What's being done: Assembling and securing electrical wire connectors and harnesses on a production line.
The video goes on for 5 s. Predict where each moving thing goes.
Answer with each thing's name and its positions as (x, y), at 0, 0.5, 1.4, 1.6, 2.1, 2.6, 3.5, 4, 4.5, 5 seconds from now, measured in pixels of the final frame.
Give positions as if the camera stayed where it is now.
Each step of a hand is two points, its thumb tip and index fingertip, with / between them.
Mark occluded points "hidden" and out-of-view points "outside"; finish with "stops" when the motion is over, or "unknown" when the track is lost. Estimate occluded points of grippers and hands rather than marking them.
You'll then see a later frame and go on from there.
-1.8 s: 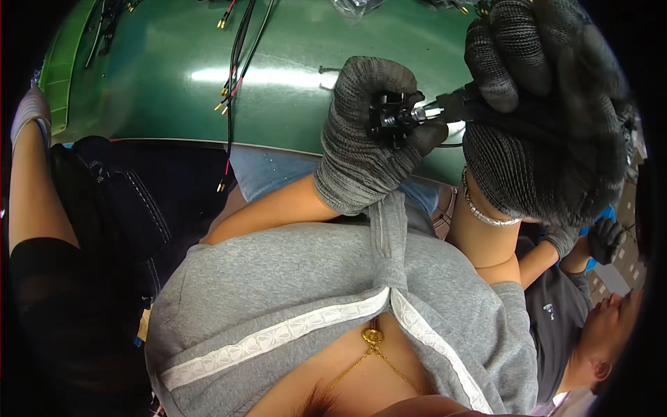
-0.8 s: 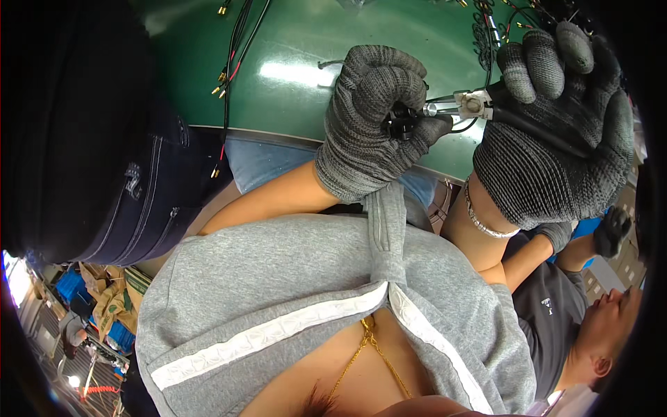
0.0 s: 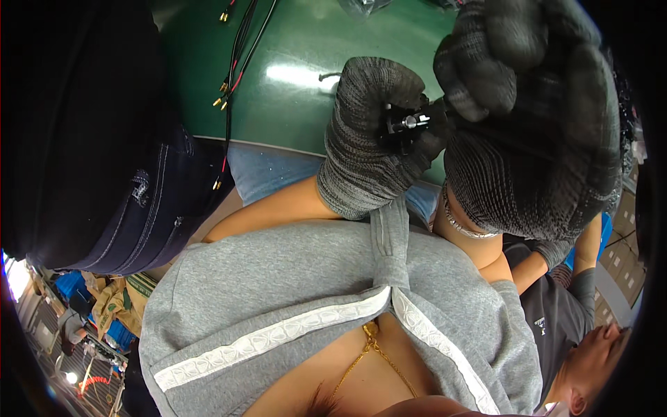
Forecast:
black-handled pliers: (443, 113) hidden hidden hidden hidden hidden (479, 158) (461, 186) (465, 170) (545, 156)
black housing with cable: (402, 126) (351, 97) (401, 115) (390, 113) (387, 116) (379, 116) (389, 132) (373, 140) (375, 134) hidden
small black ring clip: hidden hidden hidden (462, 62) (405, 107) (395, 114) hidden hidden hidden hidden
left hand: (446, 135)/(413, 88) (401, 96)/(356, 68) (433, 145)/(408, 91) (426, 147)/(394, 88) (429, 149)/(405, 81) (424, 149)/(401, 85) (430, 167)/(408, 109) (421, 169)/(393, 129) (428, 160)/(390, 125) unknown
right hand: (570, 144)/(575, 66) (386, 22)/outside (527, 59)/(534, 58) (461, 75)/(473, 61) (428, 121)/(429, 102) (411, 129)/(413, 104) (600, 199)/(625, 143) (573, 282)/(632, 138) unknown

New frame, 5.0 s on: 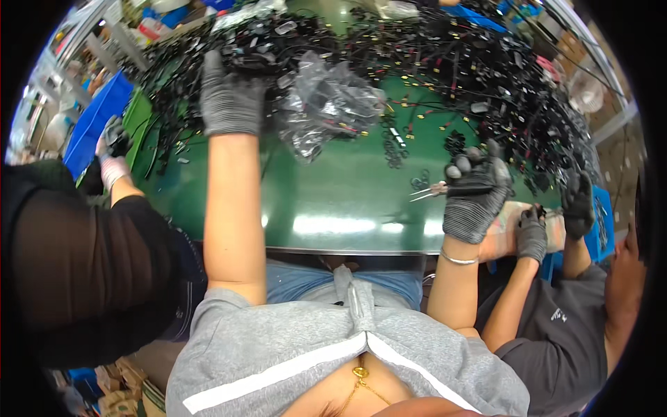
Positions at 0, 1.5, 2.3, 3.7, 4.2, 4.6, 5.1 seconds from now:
black-handled pliers: (450, 188) (420, 166) hidden (482, 148) (417, 162) (371, 169) (379, 179)
black housing with cable: hidden (428, 99) (361, 141) (340, 194) (342, 203) (334, 214) (333, 211)
metal piston with spring: hidden hidden hidden hidden (369, 158) (332, 162) (329, 166)
metal piston with spring: hidden hidden hidden hidden (398, 131) (354, 140) (368, 144)
left hand: (212, 62)/(232, 58) (342, 156)/(366, 160) (355, 116)/(366, 133) (348, 222)/(350, 168) (343, 180)/(346, 162) (329, 171)/(352, 171) (326, 169)/(350, 182)
right hand: (497, 163)/(492, 142) (391, 152)/(390, 145) (360, 283)/(350, 268) (467, 122)/(476, 109) (402, 145)/(396, 131) (359, 147)/(357, 135) (357, 147)/(359, 143)

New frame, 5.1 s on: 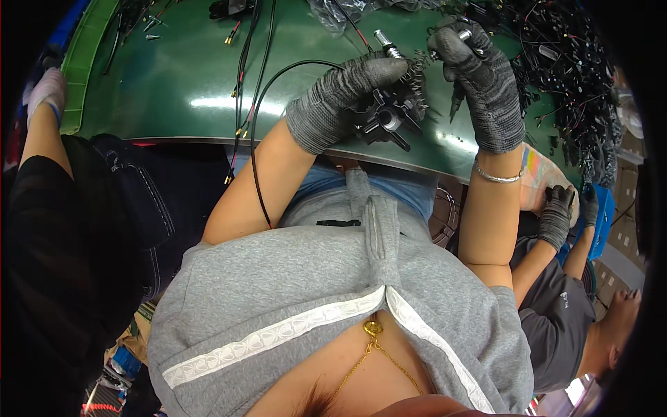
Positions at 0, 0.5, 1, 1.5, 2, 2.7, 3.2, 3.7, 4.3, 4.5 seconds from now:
black-handled pliers: (459, 92) (475, 119) (496, 147) (490, 146) (484, 145) (483, 147) (487, 155) (487, 155) (500, 177) (495, 163)
black housing with cable: (385, 117) (395, 130) (417, 141) (408, 123) (408, 126) (410, 130) (416, 129) (417, 135) (424, 155) (424, 157)
metal piston with spring: (392, 50) (410, 58) (432, 66) (412, 53) (414, 54) (415, 57) (421, 55) (422, 56) (431, 73) (433, 76)
metal piston with spring: (454, 41) (480, 75) hidden hidden hidden hidden hidden hidden hidden hidden
small coil spring: hidden (440, 74) (444, 74) (447, 74) (444, 79) (445, 75) (443, 72) (447, 75) (458, 98) (456, 98)
left hand: (389, 53)/(415, 80) (411, 63)/(430, 98) (438, 81)/(448, 110) (414, 64)/(434, 91) (422, 71)/(437, 92) (423, 72)/(437, 97) (436, 75)/(446, 96) (431, 74)/(439, 99) (446, 98)/(450, 111) (445, 103)/(448, 114)
right hand: (443, 39)/(436, 33) (470, 82)/(465, 59) (469, 102)/(457, 82) (453, 91)/(455, 67) (456, 90)/(446, 88) (447, 95)/(443, 83) (447, 94)/(443, 81) (458, 99)/(456, 78) (475, 107)/(463, 89) (465, 115)/(454, 110)

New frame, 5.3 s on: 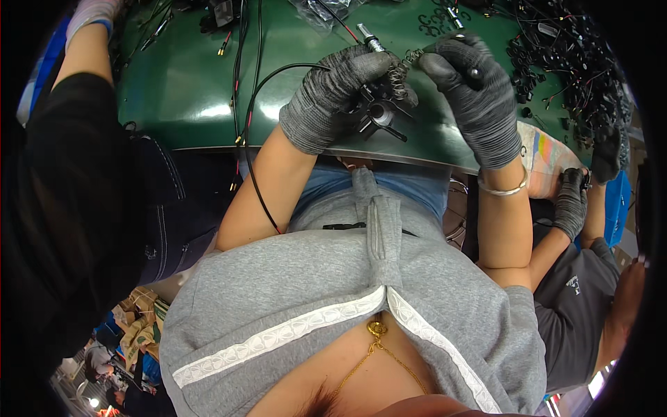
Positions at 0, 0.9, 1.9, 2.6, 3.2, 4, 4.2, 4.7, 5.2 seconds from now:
black-handled pliers: (474, 75) (439, 86) hidden hidden hidden (433, 91) (445, 83) (440, 75) (464, 67)
black housing with cable: (377, 113) (365, 100) (374, 97) (374, 96) (376, 111) (364, 113) (374, 106) (374, 94) (372, 95)
metal piston with spring: (371, 41) (361, 35) (367, 42) (364, 43) (388, 62) (380, 54) (409, 80) stops
small coil spring: (413, 57) (400, 47) hidden hidden hidden hidden hidden hidden (411, 46)
left hand: (380, 57)/(398, 73) (362, 50)/(382, 66) (377, 63)/(393, 69) (381, 68)/(391, 64) (410, 90)/(409, 91) (390, 75)/(397, 66) (393, 74)/(393, 72) (387, 60)/(399, 49) (381, 46)/(392, 53)
right hand: (420, 62)/(416, 63) (414, 52)/(411, 33) (403, 62)/(401, 53) (382, 55)/(399, 51) (408, 85)/(417, 73) (414, 77)/(421, 60) (418, 69)/(424, 52) (398, 58)/(409, 42) (421, 43)/(425, 33)

